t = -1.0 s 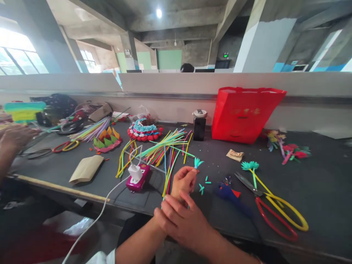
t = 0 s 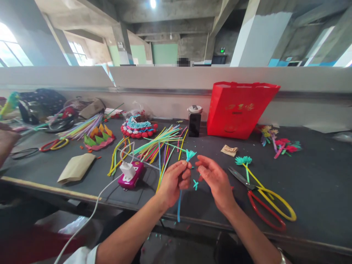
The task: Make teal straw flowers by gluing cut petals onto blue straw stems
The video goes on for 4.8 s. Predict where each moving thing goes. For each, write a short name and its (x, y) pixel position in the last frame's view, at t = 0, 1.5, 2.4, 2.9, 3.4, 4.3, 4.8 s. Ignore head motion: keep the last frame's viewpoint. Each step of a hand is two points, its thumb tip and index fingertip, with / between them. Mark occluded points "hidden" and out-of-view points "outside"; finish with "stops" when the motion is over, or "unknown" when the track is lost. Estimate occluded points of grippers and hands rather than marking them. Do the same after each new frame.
teal straw flower with blue stem: (188, 161) (193, 159) (187, 157) (202, 167) (184, 156) (187, 158) (194, 161)
blue hot glue gun: (218, 188) (218, 188) (218, 188) (218, 188) (218, 188) (239, 174) (239, 178)
left hand: (190, 162)/(191, 168) (192, 161)/(198, 164) (188, 161)/(194, 160) (202, 172)/(202, 169) (186, 159)/(190, 161) (188, 163)/(189, 166) (194, 163)/(197, 168)
right hand: (201, 165)/(198, 158) (212, 161)/(211, 168) (202, 198)/(199, 203) (201, 175)/(199, 175) unknown

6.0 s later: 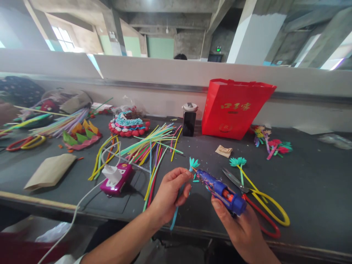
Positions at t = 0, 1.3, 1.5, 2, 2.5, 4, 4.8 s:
teal straw flower with blue stem: (191, 169) (191, 169) (191, 169) (190, 170) (188, 167) (187, 165) (196, 174)
blue hot glue gun: (221, 191) (223, 192) (223, 193) (222, 193) (225, 191) (211, 191) (211, 191)
cut teal straw petal: (196, 181) (196, 181) (196, 181) (196, 181) (196, 181) (202, 178) (202, 173)
left hand: (192, 173)/(191, 178) (190, 173)/(190, 179) (190, 173)/(191, 179) (190, 174)/(192, 180) (187, 170)/(190, 177) (186, 169)/(187, 175) (196, 178)/(193, 184)
right hand: (215, 208)/(210, 202) (217, 205)/(211, 201) (219, 209)/(212, 199) (216, 205)/(212, 202) (216, 198)/(221, 194) (205, 180)/(204, 181) (208, 174)/(207, 172)

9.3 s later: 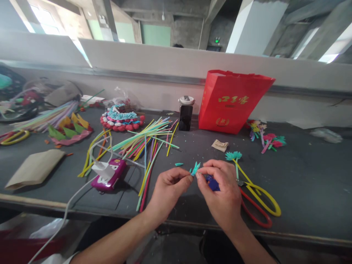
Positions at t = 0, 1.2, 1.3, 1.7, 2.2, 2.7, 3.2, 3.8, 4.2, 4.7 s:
teal straw flower with blue stem: (193, 173) (187, 169) (186, 168) (177, 158) (177, 159) (180, 162) (188, 168) stops
cut teal straw petal: hidden (184, 184) (184, 184) (184, 184) (182, 183) (196, 170) stops
left hand: (194, 177)/(194, 181) (186, 171)/(185, 177) (186, 170)/(185, 176) (177, 162)/(177, 167) (177, 163)/(177, 169) (179, 165)/(178, 171) (187, 170)/(185, 176) (188, 175)/(187, 179) stops
right hand: (201, 173)/(201, 174) (203, 173)/(203, 167) (202, 172)/(201, 168) (195, 173)/(193, 172) (185, 183)/(184, 186) (200, 168)/(196, 166) (199, 171)/(198, 169) (198, 170)/(197, 169) (197, 170)/(198, 169) (198, 172)/(198, 164)

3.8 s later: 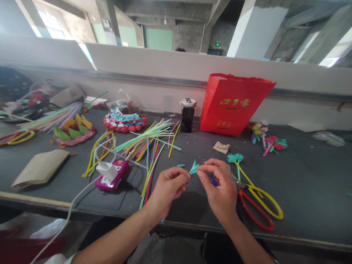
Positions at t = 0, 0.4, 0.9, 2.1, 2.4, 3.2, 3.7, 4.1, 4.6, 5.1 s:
teal straw flower with blue stem: (192, 172) (192, 172) (192, 172) (187, 166) (182, 162) (179, 158) (179, 158) (184, 162) (187, 165) (187, 166)
blue hot glue gun: (213, 180) (213, 180) (213, 180) (213, 180) (213, 180) (217, 189) (216, 189) (215, 189) (212, 184) (212, 185)
cut teal straw petal: (195, 171) (195, 171) (197, 170) (193, 177) (184, 182) stops
left hand: (191, 176)/(189, 180) (191, 176)/(190, 181) (192, 174)/(189, 180) (189, 170)/(186, 174) (182, 166)/(181, 172) (178, 162)/(178, 166) (179, 162)/(178, 166) (183, 167)/(180, 171) (187, 169)/(182, 174) (187, 170)/(183, 175)
right hand: (201, 171)/(200, 170) (200, 171)/(200, 171) (200, 173)/(200, 165) (199, 178)/(199, 179) (190, 183)/(186, 185) (220, 195)/(223, 182) unknown

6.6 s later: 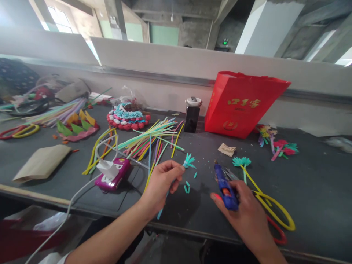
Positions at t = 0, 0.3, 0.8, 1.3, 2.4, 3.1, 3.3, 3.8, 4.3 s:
teal straw flower with blue stem: (186, 165) (182, 161) (185, 162) (184, 162) (194, 171) (198, 176) (198, 176) stops
blue hot glue gun: (225, 188) (219, 191) (214, 193) stops
cut teal straw petal: (188, 184) (188, 184) (188, 184) (183, 187) (206, 176) (202, 177) stops
left hand: (185, 168)/(181, 174) (182, 165)/(178, 170) (184, 166)/(180, 171) (183, 166)/(180, 171) (192, 175)/(189, 180) (197, 180)/(194, 185) (197, 180)/(195, 185) (198, 182)/(195, 186) (197, 184)/(196, 187)
right hand: (216, 195)/(226, 191) (217, 197)/(225, 194) (202, 187)/(200, 189) (189, 187)/(188, 190) (212, 178)/(211, 176) (208, 176)/(206, 176) stops

